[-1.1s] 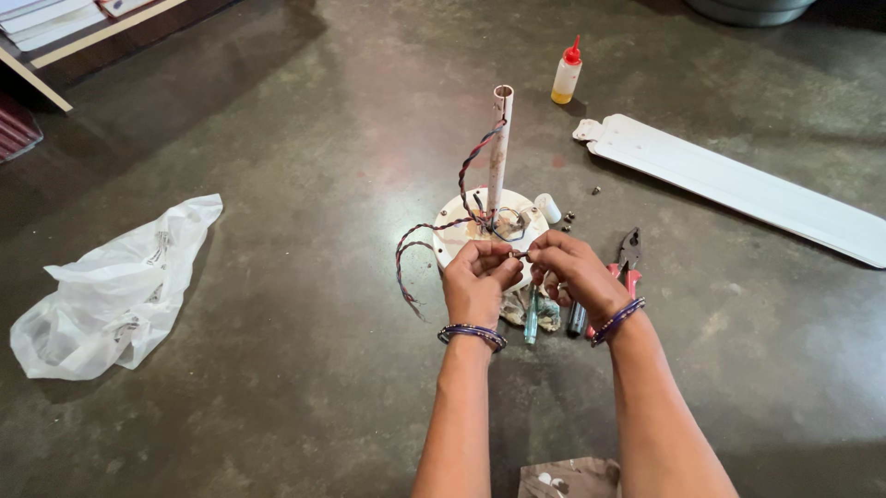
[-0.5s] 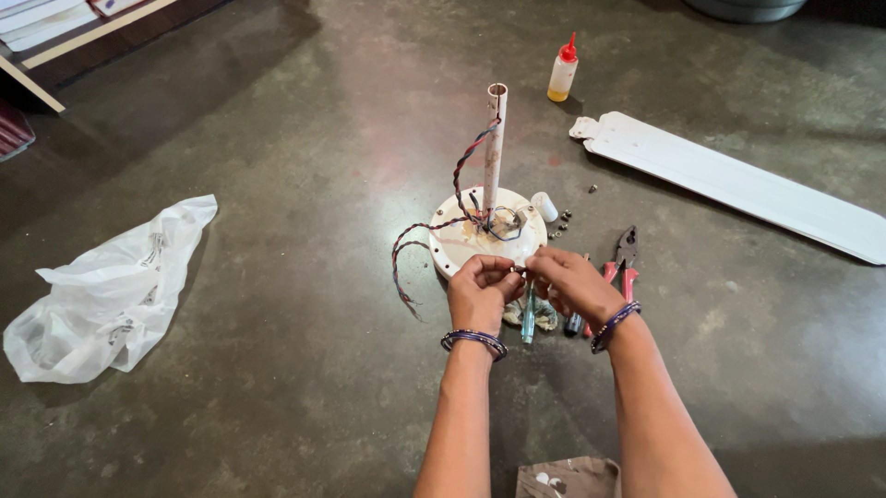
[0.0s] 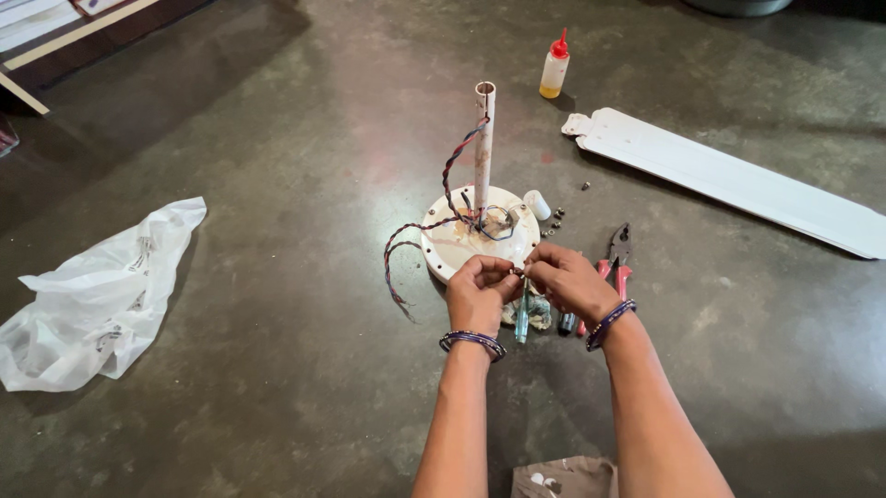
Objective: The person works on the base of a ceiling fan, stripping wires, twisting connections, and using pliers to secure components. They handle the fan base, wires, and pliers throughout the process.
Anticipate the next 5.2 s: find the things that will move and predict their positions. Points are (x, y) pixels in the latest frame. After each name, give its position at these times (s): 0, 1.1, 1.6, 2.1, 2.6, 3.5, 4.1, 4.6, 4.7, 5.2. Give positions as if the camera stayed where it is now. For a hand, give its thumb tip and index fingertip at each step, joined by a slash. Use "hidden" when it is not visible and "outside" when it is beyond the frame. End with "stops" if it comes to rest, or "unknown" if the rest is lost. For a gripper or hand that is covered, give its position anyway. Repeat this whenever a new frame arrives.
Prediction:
white metal downrod: (483, 149) (483, 149) (483, 149) (483, 149) (457, 145) (469, 124) (513, 128) (501, 156) (496, 159) (482, 167)
round white fan motor: (478, 235) (478, 235) (478, 235) (467, 232) (463, 236) (457, 249) stops
twisted red and black wires: (421, 227) (421, 227) (421, 227) (421, 227) (440, 196) (455, 205) (468, 198) (452, 199) stops
small metal bolt: (519, 271) (538, 257) (565, 248) hidden hidden hidden hidden hidden hidden hidden
left hand: (514, 277)/(507, 267) (527, 267)/(522, 249) (506, 266)/(509, 251) (455, 279)/(450, 273) (426, 231)/(429, 207) (419, 231)/(432, 208) (414, 231)/(434, 209) (424, 217)/(426, 208) (420, 217)/(430, 201) (430, 216)/(434, 205)
right hand: (531, 264)/(530, 280) (555, 258)/(545, 270) (572, 252)/(564, 259) (527, 257)/(524, 253) (462, 193)/(467, 162) (466, 162)/(466, 149) (494, 151)/(500, 169) (492, 171)/(494, 188) (489, 172)/(492, 190) (484, 185)/(490, 192)

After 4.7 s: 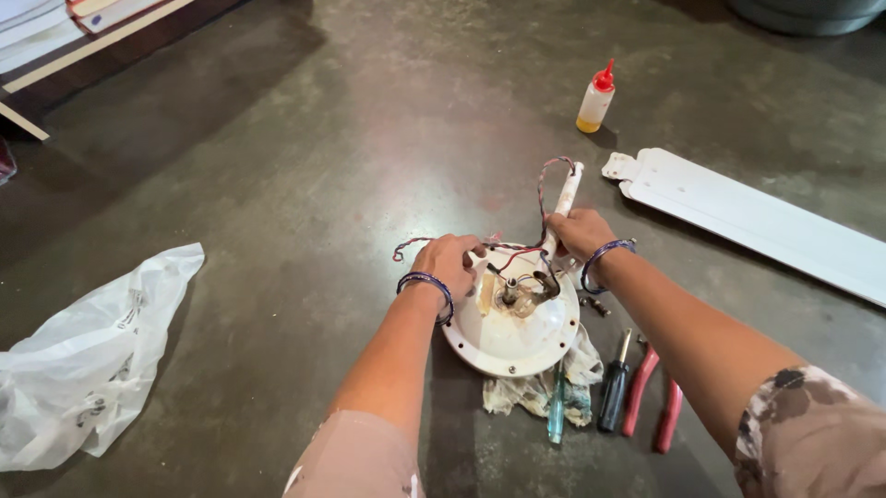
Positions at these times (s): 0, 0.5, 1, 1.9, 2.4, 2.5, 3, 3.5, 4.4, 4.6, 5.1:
white metal downrod: (562, 210) (542, 215) (555, 204) stops
round white fan motor: (511, 313) (510, 312) (516, 309) (531, 310) stops
twisted red and black wires: (504, 248) (499, 248) (505, 242) (533, 244) (512, 245) (519, 238) (517, 253) (511, 258) (426, 269) (425, 268) (432, 278)
stained cloth rag: (544, 386) (544, 386) (544, 386) (544, 386) (544, 386) (544, 386) (544, 386) (544, 386) (553, 387) (561, 378) (624, 300)
left hand: (470, 272)/(481, 253) (481, 271)/(486, 259) (493, 254)/(498, 245) (513, 276)/(523, 260) (495, 257)/(504, 249) (496, 249)/(507, 244) (527, 232)/(529, 227) (536, 229)/(533, 217) (542, 235)/(552, 231) (545, 249)/(558, 243) (607, 240)/(609, 235)
right hand: (547, 218)/(548, 236) (540, 230)/(544, 236) (572, 241)/(572, 240) (586, 285)/(580, 287) (590, 277)/(583, 279) (590, 272)/(584, 274) (581, 254)/(570, 264) (559, 225)/(570, 239) (597, 370)/(612, 352) (611, 354)/(623, 346) (640, 253)/(630, 239)

